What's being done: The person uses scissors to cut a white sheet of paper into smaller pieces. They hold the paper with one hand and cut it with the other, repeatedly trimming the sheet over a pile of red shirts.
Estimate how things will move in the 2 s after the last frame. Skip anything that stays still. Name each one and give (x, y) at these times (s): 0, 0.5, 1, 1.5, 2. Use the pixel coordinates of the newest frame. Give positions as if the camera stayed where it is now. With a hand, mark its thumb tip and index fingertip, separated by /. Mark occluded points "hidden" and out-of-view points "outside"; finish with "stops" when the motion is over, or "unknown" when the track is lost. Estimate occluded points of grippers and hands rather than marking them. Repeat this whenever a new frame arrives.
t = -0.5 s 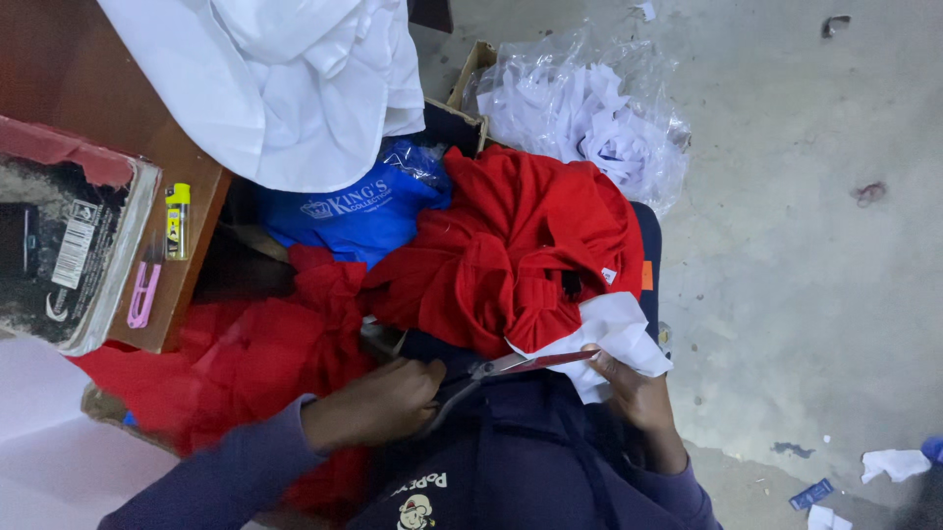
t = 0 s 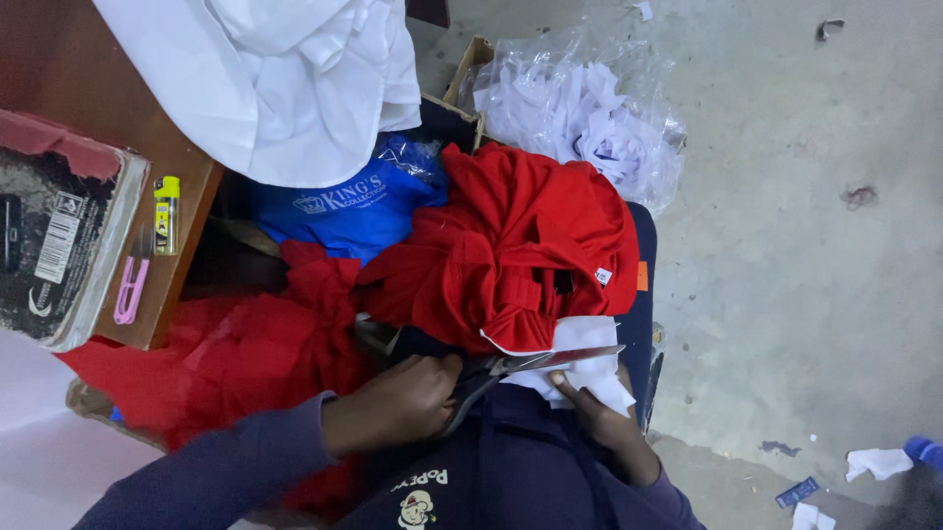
black-handled scissors: (508, 367) (502, 363) (504, 332) (498, 341) (496, 390)
white sheet of paper: (584, 362) (633, 341) (601, 325) (604, 342) (610, 381)
left hand: (458, 401)/(451, 390) (459, 395)/(446, 387) (491, 379)/(479, 376) (480, 392)/(466, 389) (456, 425)/(456, 408)
right hand: (557, 374)/(562, 361) (626, 347)/(643, 328) (625, 337)/(630, 328) (634, 363)/(615, 315) (594, 376)/(592, 375)

